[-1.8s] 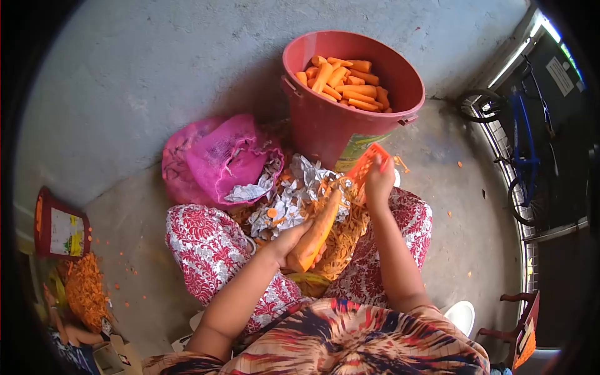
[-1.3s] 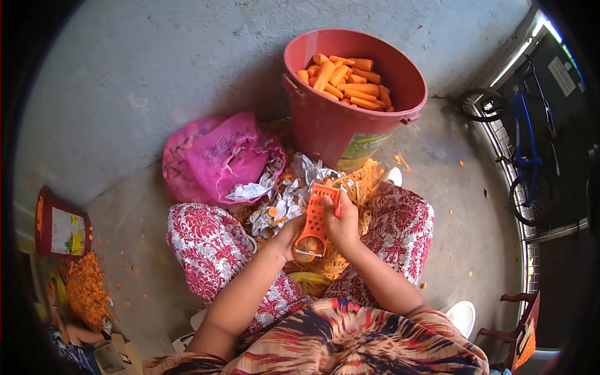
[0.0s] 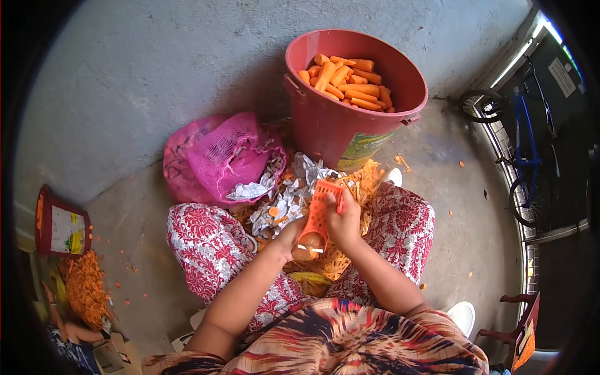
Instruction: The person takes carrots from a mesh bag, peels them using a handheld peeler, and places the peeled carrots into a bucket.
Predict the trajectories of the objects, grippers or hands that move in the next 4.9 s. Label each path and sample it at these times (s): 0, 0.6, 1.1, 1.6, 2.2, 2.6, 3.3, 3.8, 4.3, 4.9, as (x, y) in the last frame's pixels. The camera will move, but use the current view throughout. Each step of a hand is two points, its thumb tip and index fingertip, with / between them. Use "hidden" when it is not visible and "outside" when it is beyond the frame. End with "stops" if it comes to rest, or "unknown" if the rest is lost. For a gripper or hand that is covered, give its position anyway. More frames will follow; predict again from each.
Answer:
orange plastic peeler: (319, 214) (319, 215) (401, 157) (337, 199) (334, 218) (333, 225) (331, 226) (326, 244) (354, 190) (355, 181)
small red-handled knife: (340, 201) (339, 202) (420, 157) (360, 189) (340, 200) (338, 205) (337, 205) (354, 194) (370, 184) (372, 179)
long slender carrot: (308, 239) (306, 238) (319, 231) (313, 215) (297, 208) (303, 208) (305, 213) (310, 214) (313, 217) (316, 227)
left hand: (312, 213)/(326, 219) (309, 210)/(325, 214) (313, 221)/(324, 232) (312, 211)/(318, 210) (307, 215)/(292, 208) (310, 217)/(295, 208) (313, 222)/(301, 208) (318, 222)/(310, 212) (307, 210)/(319, 213) (311, 215)/(322, 226)
right hand: (333, 193)/(337, 196) (328, 199)/(333, 204) (416, 149)/(416, 151) (348, 183)/(349, 188) (336, 207)/(342, 208) (332, 215)/(333, 215) (330, 212)/(328, 212) (326, 239)/(327, 235) (362, 181)/(364, 184) (364, 174)/(369, 174)

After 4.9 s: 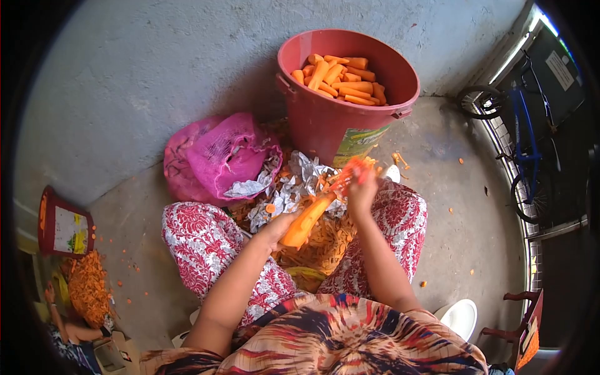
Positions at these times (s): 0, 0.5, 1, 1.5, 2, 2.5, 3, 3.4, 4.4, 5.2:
orange plastic peeler: (345, 176) (343, 185) (307, 228) (334, 217) (321, 215) (318, 236) (315, 238) (315, 242) (317, 256) (314, 251)
small red-handled knife: (363, 174) (360, 177) (317, 245) (339, 191) (328, 195) (315, 210) (314, 212) (314, 215) hidden hidden
long slender carrot: (306, 222) (292, 206) (294, 197) (310, 217) (300, 214) (294, 209) (296, 210) (297, 212) (297, 220) (353, 63)
left hand: (300, 210)/(312, 222) (303, 214)/(298, 201) (296, 201)/(297, 190) (294, 251)/(313, 204) (307, 226)/(295, 211) (299, 219)/(288, 203) (299, 218)/(290, 203) (295, 222)/(292, 205) (294, 232)/(294, 215) (239, 154)/(241, 156)
right hand: (354, 169)/(359, 169) (352, 174)/(358, 180) (304, 205)/(299, 206) (326, 193)/(320, 192) (324, 201)/(327, 200) (314, 220)/(316, 218) (311, 222)/(311, 221) (309, 226)/(306, 225) (311, 255)/(312, 252) (314, 247)/(310, 248)

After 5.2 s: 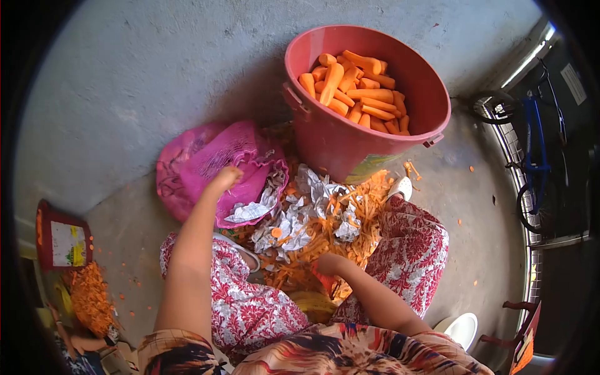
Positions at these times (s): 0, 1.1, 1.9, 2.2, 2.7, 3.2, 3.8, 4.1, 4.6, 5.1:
orange plastic peeler: (323, 277) (317, 272) (319, 271) (320, 270) (325, 264) (334, 262) (362, 244) (356, 246) (348, 253) (350, 237)
thick carrot: hidden hidden hidden hidden (231, 169) (263, 210) (315, 256) (322, 258) (328, 263) (332, 268)
left hand: (242, 172)/(243, 174) (226, 181)/(218, 183) (226, 174)/(223, 175) (227, 177)/(222, 179) (223, 170)/(219, 165) (239, 176)/(262, 182) (305, 239)/(317, 235) (315, 240)/(328, 238) (326, 242)/(344, 241) (332, 242)/(349, 246)
right hand: (324, 274)/(320, 273) (305, 262)/(313, 264) (310, 260)/(316, 261) (312, 258)/(317, 258) (321, 255)/(323, 254) (330, 251)/(331, 249) (372, 222)/(366, 226) (366, 223)/(361, 224) (350, 235)/(351, 229) (357, 219)/(359, 216)

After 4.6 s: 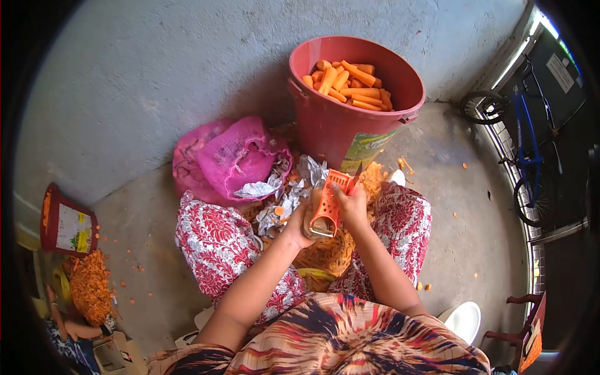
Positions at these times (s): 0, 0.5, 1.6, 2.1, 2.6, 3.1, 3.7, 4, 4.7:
orange plastic peeler: (330, 202) (332, 191) (364, 172) (317, 204) (353, 177) (345, 185) (324, 200) (333, 191) (329, 196)
small red-handled knife: (354, 181) (354, 180) hidden (336, 188) (372, 172) (367, 173) (345, 185) (354, 183) (351, 186)
thick carrot: (314, 216) (318, 221) (324, 228) (312, 224) (320, 223) (312, 217) (307, 211) (314, 224) (315, 226)
left hand: (312, 196)/(327, 197) (317, 196)/(332, 202) (319, 208)/(336, 222) (308, 199)/(322, 200) (316, 205)/(331, 212) (308, 198)/(321, 204) (305, 193)/(321, 194) (312, 198)/(327, 205) (312, 198)/(328, 207)
right hand: (331, 184)/(332, 182) (337, 175)/(339, 174) (371, 158)/(375, 161) (319, 188)/(321, 188) (361, 166)/(362, 170) (350, 172)/(349, 170) (325, 186)/(326, 186) (338, 177)/(339, 178) (337, 179)/(338, 181)

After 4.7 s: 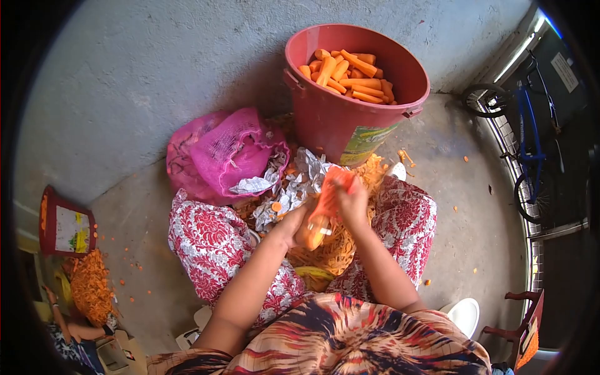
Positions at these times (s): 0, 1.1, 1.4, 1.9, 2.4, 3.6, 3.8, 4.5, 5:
orange plastic peeler: (329, 196) (323, 204) (343, 178) (318, 208) (354, 175) (330, 194) (371, 165) (367, 170) (318, 208)
small red-handled knife: (352, 185) (346, 192) (364, 171) (341, 192) (378, 164) (353, 181) (393, 163) (386, 163) (336, 193)
left hand: (311, 198)/(328, 207) (305, 196)/(323, 198) (314, 205)/(328, 210) (308, 198)/(323, 199) (310, 203)/(327, 213) (310, 198)/(327, 207) (313, 203)/(331, 212) (318, 207)/(335, 218) (309, 197)/(324, 200)
right hand: (338, 178)/(339, 179) (326, 186)/(329, 185) (350, 166)/(357, 174) (321, 190)/(326, 188) (364, 161)/(364, 163) (341, 176)/(343, 177) (381, 154)/(380, 160) (379, 157)/(381, 162) (321, 190)/(328, 195)

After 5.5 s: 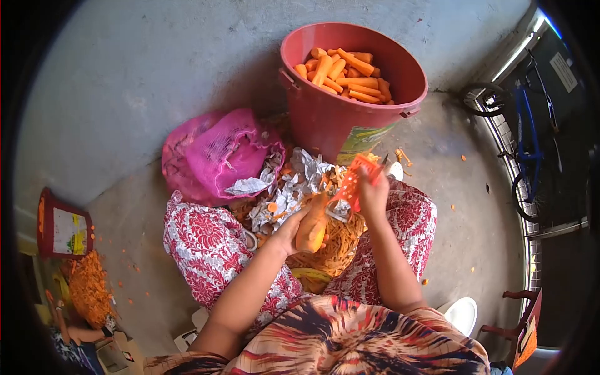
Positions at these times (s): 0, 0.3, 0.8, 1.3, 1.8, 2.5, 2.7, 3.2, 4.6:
orange plastic peeler: (352, 182) (315, 212) (336, 197) (369, 170) (316, 212) (350, 184) (351, 188) (347, 194) (321, 234)
small red-handled knife: (379, 169) (335, 197) (362, 182) (391, 165) (336, 197) (376, 168) (374, 173) (367, 181) (320, 210)
thick carrot: (312, 224) (309, 232) (311, 225) (316, 230) (309, 233) (311, 221) (308, 217) (301, 212) (300, 204)
left hand: (309, 205)/(326, 214) (306, 201)/(322, 205) (308, 204)/(324, 211) (311, 212)/(327, 223) (308, 203)/(324, 205) (302, 198)/(318, 203) (298, 197)/(310, 198) (312, 208)/(308, 190) (309, 213)/(294, 202)
right hand: (361, 168)/(360, 164) (320, 192)/(330, 200) (341, 181)/(343, 184) (382, 158)/(381, 166) (323, 193)/(327, 194) (362, 166)/(359, 164) (359, 170)/(355, 170) (353, 178)/(349, 180) (319, 219)/(321, 219)

